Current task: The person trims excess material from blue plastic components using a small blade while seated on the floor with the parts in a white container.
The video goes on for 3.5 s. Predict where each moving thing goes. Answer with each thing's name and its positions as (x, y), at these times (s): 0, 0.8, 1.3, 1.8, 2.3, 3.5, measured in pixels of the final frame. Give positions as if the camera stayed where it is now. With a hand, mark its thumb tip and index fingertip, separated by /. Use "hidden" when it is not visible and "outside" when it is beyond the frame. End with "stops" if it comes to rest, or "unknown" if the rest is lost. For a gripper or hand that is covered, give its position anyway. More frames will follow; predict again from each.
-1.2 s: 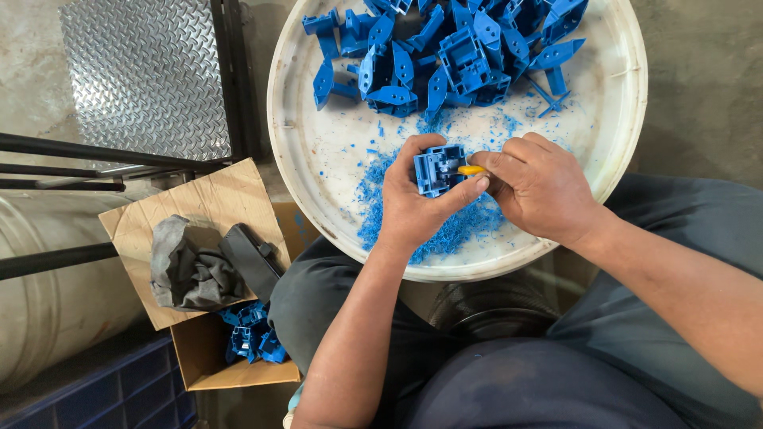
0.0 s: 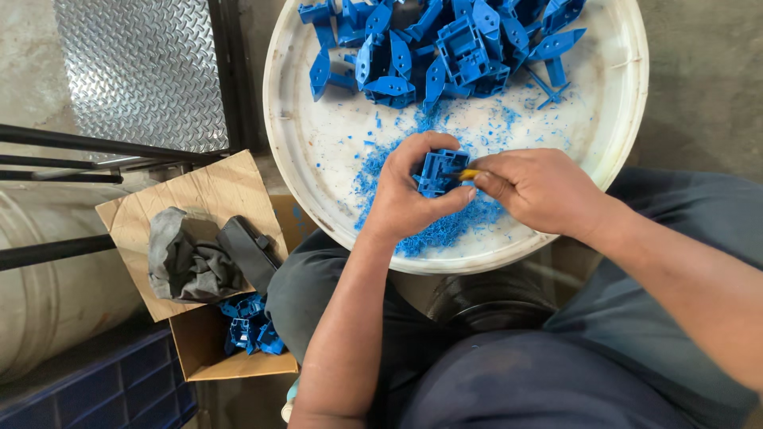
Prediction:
blue plastic housing part: (442, 173) (444, 175) (441, 173) (438, 171) (426, 159) (474, 143)
yellow utility knife: (472, 174) (475, 180) (474, 175) (475, 177) (493, 151) (513, 117)
left hand: (470, 193)/(454, 151) (473, 198)/(459, 152) (477, 196)/(453, 148) (476, 199)/(452, 148) (460, 161)/(422, 122) (489, 171)/(469, 139)
right hand: (477, 184)/(474, 173) (480, 193)/(475, 169) (480, 181)/(476, 172) (483, 185)/(480, 177) (499, 157)/(495, 158) (504, 132)/(500, 138)

